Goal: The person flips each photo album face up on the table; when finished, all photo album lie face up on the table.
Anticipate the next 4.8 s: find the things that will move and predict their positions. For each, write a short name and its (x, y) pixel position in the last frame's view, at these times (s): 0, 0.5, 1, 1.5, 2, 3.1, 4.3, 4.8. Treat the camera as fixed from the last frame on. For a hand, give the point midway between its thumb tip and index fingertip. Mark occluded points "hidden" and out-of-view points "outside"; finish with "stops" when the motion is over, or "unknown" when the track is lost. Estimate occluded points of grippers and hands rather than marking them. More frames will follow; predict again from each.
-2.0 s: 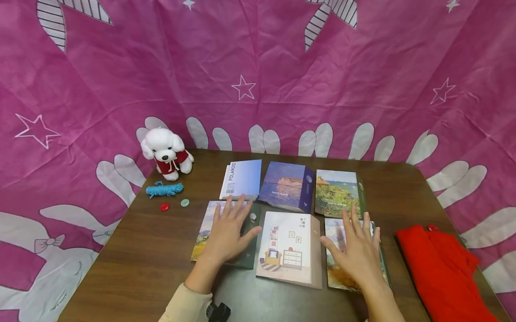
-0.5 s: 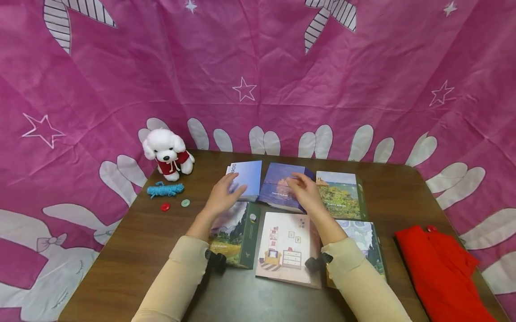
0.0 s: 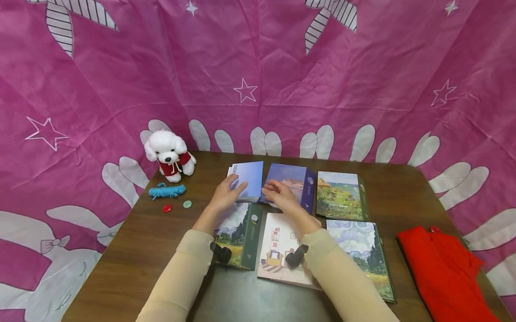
light blue Polaroid photo album: (244, 182) (248, 178) (255, 176) (246, 174) (240, 177) (245, 184) stops
purple photo album with sunset cliff: (289, 188) (289, 188) (289, 188) (289, 188) (289, 188) (289, 188) (299, 186) (310, 182)
left hand: (240, 179) (244, 178) (249, 174) (235, 171) (223, 173) (249, 172) (288, 188) (300, 184)
right hand: (263, 185) (258, 179) (260, 172) (250, 179) (247, 183) (296, 171) (317, 177) (320, 171)

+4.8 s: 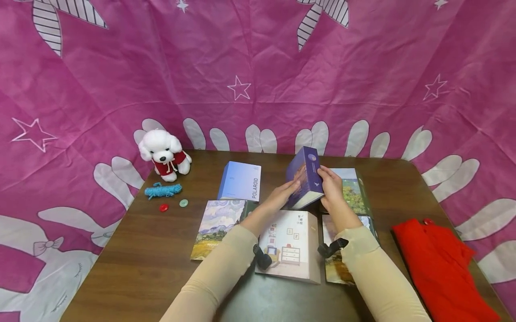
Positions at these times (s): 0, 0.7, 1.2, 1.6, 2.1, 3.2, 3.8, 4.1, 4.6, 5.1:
purple photo album with sunset cliff: (305, 178) (288, 175) (290, 180) (290, 183) (287, 185) stops
green photo album with coastal painting: (342, 192) (342, 192) (342, 192) (342, 192) (342, 192) (341, 192) (343, 185) (347, 182) (343, 180) (338, 184)
left hand: (296, 180) (282, 169) (273, 174) (275, 180) (269, 170) (331, 188) (333, 188) (338, 185) (335, 175) (322, 182)
right hand: (315, 167) (297, 173) (302, 178) (300, 181) (310, 177) (363, 184) (361, 179) (360, 176) (348, 176) (353, 183)

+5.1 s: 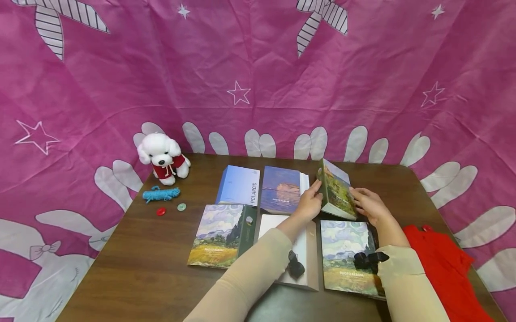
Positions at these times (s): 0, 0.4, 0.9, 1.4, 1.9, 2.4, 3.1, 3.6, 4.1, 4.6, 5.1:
wheat field painting photo album: (223, 236) (223, 236) (223, 236) (223, 236) (223, 236) (223, 236) (225, 236) (232, 234) (241, 232) (250, 229) (244, 226)
left hand: (320, 186) (321, 189) (315, 190) (294, 188) (254, 199) (219, 213) (205, 219) (219, 222) (229, 223) (240, 217) (238, 217)
right hand: (351, 188) (357, 189) (358, 190) (340, 194) (307, 210) (280, 215) (244, 227) (246, 222) (256, 220) (263, 216) (254, 211)

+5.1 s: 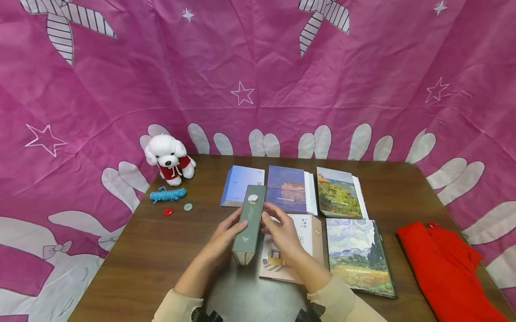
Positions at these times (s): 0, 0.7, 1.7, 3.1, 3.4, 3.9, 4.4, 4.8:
wheat field painting photo album: (249, 224) (232, 224) (233, 236) stops
pale pink photo album with room drawing: (292, 249) (292, 249) (292, 249) (292, 249) (292, 248) (300, 240) (308, 243) (304, 242)
left hand: (243, 215) (219, 208) (217, 219) (263, 223) (279, 233) (292, 230) (307, 234) (296, 225)
right hand: (259, 209) (252, 219) (248, 226) (311, 222) (311, 223) (315, 216) (309, 217) (309, 218)

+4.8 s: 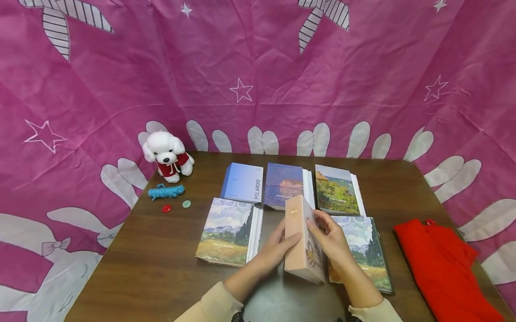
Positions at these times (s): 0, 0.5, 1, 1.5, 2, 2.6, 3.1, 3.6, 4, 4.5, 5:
pale pink photo album with room drawing: (302, 239) (291, 240) (291, 242) (290, 242) stops
wheat field painting photo album: (357, 252) (357, 252) (357, 252) (357, 252) (357, 252) (357, 252) (356, 252) (363, 249) (366, 245) (356, 243) (343, 242)
left hand: (295, 223) (276, 222) (272, 224) (270, 219) (287, 208) (328, 230) (339, 241) (344, 240) (352, 240) (347, 232) (331, 226)
right hand: (307, 216) (304, 222) (304, 223) (303, 222) (340, 215) (374, 223) (374, 230) (380, 224) (381, 220) (365, 218) (350, 228)

